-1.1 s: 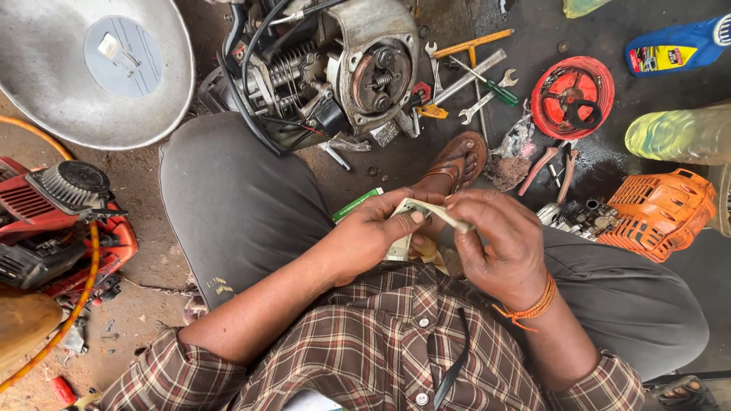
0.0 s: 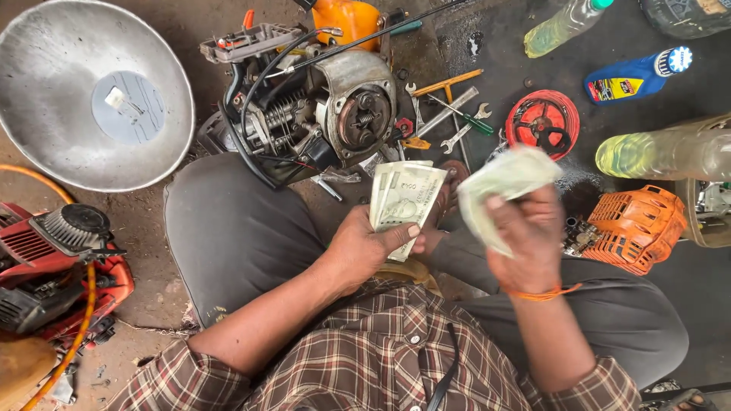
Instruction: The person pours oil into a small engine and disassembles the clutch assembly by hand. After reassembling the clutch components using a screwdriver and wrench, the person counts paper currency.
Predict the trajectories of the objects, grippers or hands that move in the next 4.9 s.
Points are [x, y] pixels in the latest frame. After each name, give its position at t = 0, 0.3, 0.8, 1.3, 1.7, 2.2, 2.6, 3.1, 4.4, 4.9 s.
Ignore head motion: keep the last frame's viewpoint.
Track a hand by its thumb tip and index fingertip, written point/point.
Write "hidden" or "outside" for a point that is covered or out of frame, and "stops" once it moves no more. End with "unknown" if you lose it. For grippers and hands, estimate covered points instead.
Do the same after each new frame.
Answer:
stack of pale green banknotes: [407, 203] [404, 202] [404, 204] [406, 205] [402, 204] [402, 204] [402, 205] [387, 220] [399, 220] [399, 249]
fanned bunch of pale green banknotes: [500, 186] [442, 233] [462, 216] [490, 198] [475, 204] [467, 212] [436, 248] [448, 109] outside hidden
left hand: [414, 229]/[421, 223] [413, 233]/[422, 224] [413, 229]/[420, 221] [414, 234]/[418, 228] [411, 233]/[417, 229] [410, 234]/[416, 228] [410, 241]/[415, 227] [389, 216]/[398, 189] [410, 217]/[408, 197] [402, 223]/[403, 199]
right hand: [482, 203]/[493, 169] [450, 219]/[453, 192] [478, 208]/[484, 196] [495, 196]/[502, 176] [479, 205]/[483, 191] [476, 206]/[479, 188] [445, 227]/[446, 217] [463, 119]/[458, 89] outside outside

